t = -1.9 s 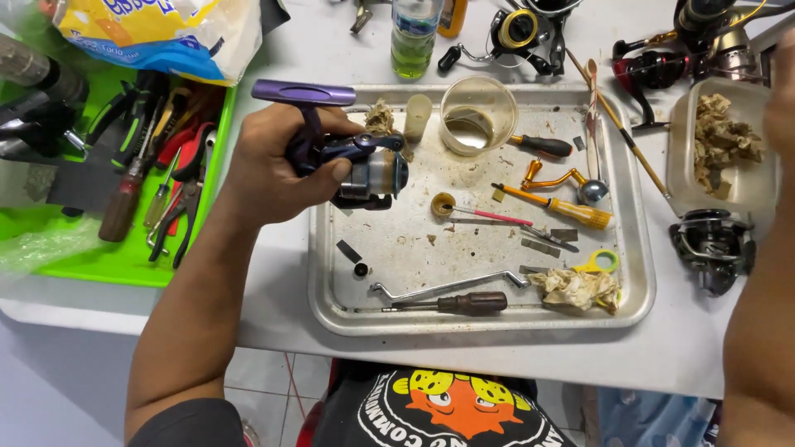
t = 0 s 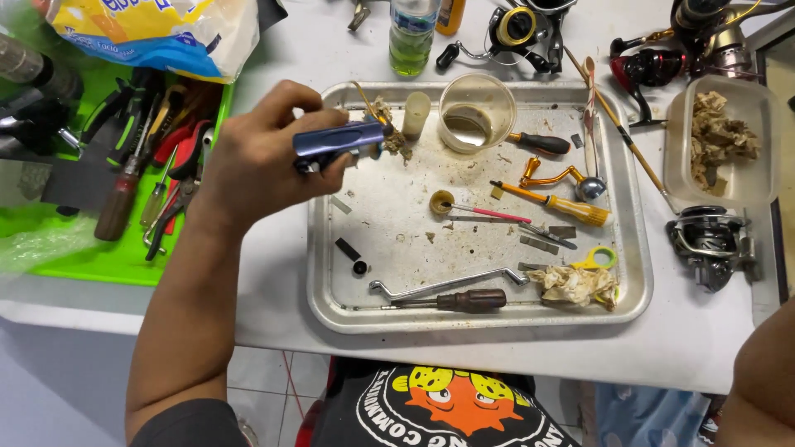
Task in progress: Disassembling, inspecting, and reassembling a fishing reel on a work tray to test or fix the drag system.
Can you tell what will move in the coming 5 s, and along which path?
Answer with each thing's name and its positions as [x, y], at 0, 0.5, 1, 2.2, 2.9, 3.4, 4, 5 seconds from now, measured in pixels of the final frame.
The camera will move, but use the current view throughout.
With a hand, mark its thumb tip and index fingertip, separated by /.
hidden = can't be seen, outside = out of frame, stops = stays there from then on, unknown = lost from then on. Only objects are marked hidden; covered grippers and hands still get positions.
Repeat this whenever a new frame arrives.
purple-blue spinning fishing reel: [344, 143] [311, 145] [389, 199] [391, 189] [416, 223] [403, 226] [390, 203] [358, 169]
left hand: [344, 151]/[343, 119] [327, 149]/[324, 110] [396, 210]/[395, 164] [395, 194]/[398, 157] [421, 232]/[429, 192] [405, 237]/[407, 192] [392, 215]/[402, 180] [361, 179]/[370, 141]

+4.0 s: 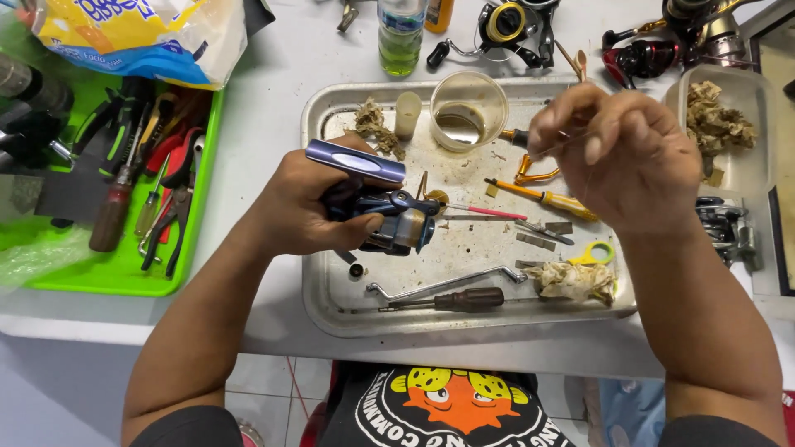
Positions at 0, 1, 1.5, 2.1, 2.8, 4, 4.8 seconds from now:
purple-blue spinning fishing reel: [376, 210] [343, 177] [300, 153] [373, 186] [221, 84] [375, 184] [410, 210]
left hand: [378, 222]/[389, 186] [347, 186]/[355, 147] [302, 153]/[309, 121] [366, 176]/[381, 151] [178, 72]/[217, 91] [362, 169]/[381, 148] [414, 212]/[420, 182]
right hand: [621, 129]/[593, 159] [608, 108]/[666, 160] [720, 42]/[720, 83] [574, 192]/[570, 158] [752, 163]/[692, 151] [563, 214]/[596, 179] [464, 239]/[466, 220]

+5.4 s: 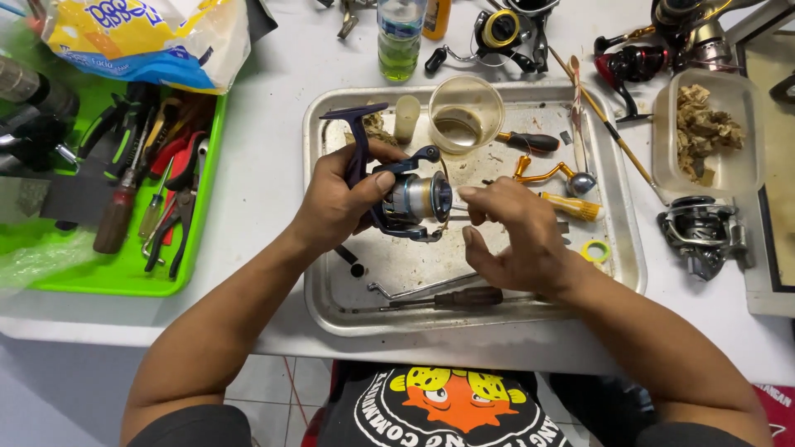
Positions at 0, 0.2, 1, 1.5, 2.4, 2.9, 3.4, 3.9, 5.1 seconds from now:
purple-blue spinning fishing reel: [397, 192] [397, 197] [411, 206] [416, 216] [407, 230] [414, 202] [410, 199] [405, 190] [406, 193]
left hand: [392, 173]/[406, 155] [393, 175]/[408, 158] [414, 202]/[420, 172] [418, 208]/[425, 179] [394, 170]/[425, 172] [401, 186]/[395, 194] [387, 180]/[393, 182] [381, 183]/[402, 141] [368, 182]/[377, 178]
right hand: [466, 227]/[463, 191] [461, 230]/[455, 201] [463, 218]/[471, 197] [473, 213]/[450, 179] [484, 211]/[460, 204] [463, 211]/[467, 200] [456, 243]/[461, 235] [459, 244]/[456, 235] [465, 249]/[472, 244]

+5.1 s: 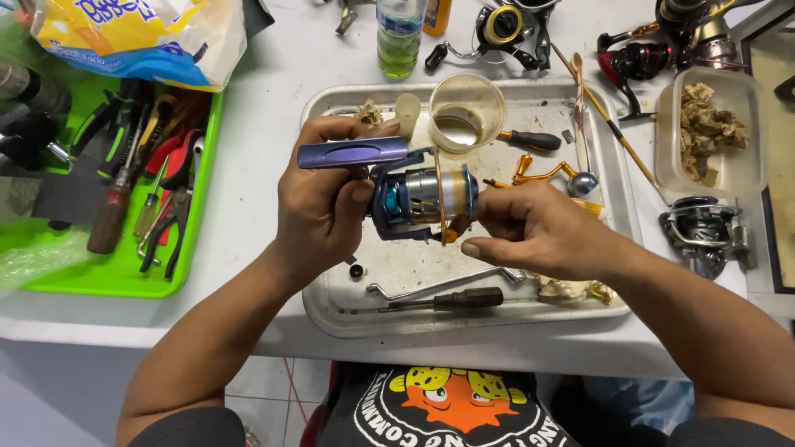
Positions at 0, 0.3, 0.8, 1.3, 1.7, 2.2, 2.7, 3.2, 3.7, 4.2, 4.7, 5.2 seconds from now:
purple-blue spinning fishing reel: [405, 195] [425, 221] [422, 211] [402, 189] [420, 218] [393, 198] [388, 184] [391, 185] [386, 182] [390, 184] [401, 187] [400, 184]
left hand: [366, 185]/[375, 179] [396, 212]/[422, 157] [389, 197]/[412, 145] [368, 180]/[369, 183] [398, 214]/[425, 166] [341, 173]/[363, 174] [334, 152]/[374, 122] [349, 158]/[374, 140] [344, 156]/[374, 125] [349, 153]/[379, 124] [363, 165]/[384, 148] [362, 160]/[383, 141]
right hand: [466, 252]/[473, 247] [469, 212]/[479, 197] [467, 229]/[473, 223] [461, 248]/[454, 236] [467, 198]/[473, 194] [466, 217]/[455, 182] [442, 235]/[446, 225] [454, 250]/[440, 228] [454, 230]/[446, 223] [458, 229]/[446, 218] [460, 233]/[456, 228] [460, 231]/[459, 231]

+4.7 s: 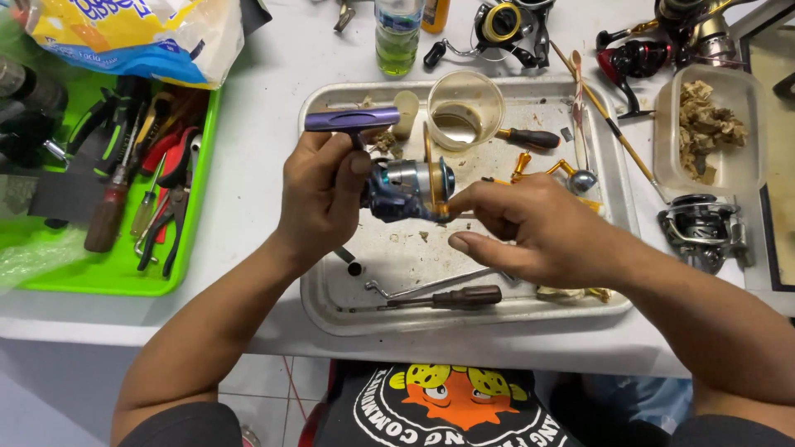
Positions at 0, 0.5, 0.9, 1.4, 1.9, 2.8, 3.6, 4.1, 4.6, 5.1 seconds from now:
purple-blue spinning fishing reel: [397, 185] [397, 183] [397, 189] [410, 206] [406, 203] [386, 155] [400, 184] [396, 184] [390, 191] [394, 201]
left hand: [360, 164]/[381, 147] [359, 158]/[380, 140] [355, 154]/[389, 126] [369, 176]/[396, 163] [369, 170]/[404, 155] [369, 187]/[360, 143] [418, 210]/[395, 163] [419, 204]/[401, 156] [433, 222]/[421, 190] [420, 220]/[397, 178]
right hand: [457, 232]/[453, 227] [457, 230]/[456, 230] [458, 212]/[457, 218] [452, 191]/[457, 182] [460, 186]/[462, 192] [448, 207]/[435, 208] [422, 184]/[440, 179] [421, 177]/[437, 176] [405, 200]/[410, 187] [469, 207]/[469, 190]

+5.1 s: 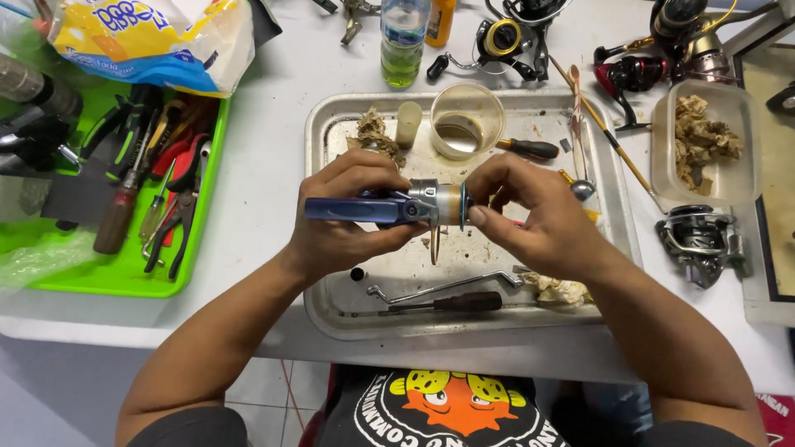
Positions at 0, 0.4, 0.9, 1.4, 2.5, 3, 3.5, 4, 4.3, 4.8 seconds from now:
purple-blue spinning fishing reel: [401, 206] [408, 209] [412, 203] [408, 202] [408, 204] [429, 232] stops
left hand: [426, 224]/[405, 183] [432, 224]/[411, 188] [427, 209]/[418, 180] [429, 213]/[416, 184] [435, 214]/[402, 137] [451, 259]/[434, 149] [446, 249]/[445, 174] [446, 247]/[445, 212] [442, 255]/[442, 216] [443, 267]/[435, 211]
right hand: [473, 212]/[474, 196] [438, 231]/[450, 170] [441, 234]/[442, 179] [440, 258]/[447, 163] [438, 218]/[450, 202] [451, 251]/[463, 235] [459, 223]/[466, 214] [461, 237]/[465, 227] [451, 240]/[452, 238] [453, 237]/[457, 235]

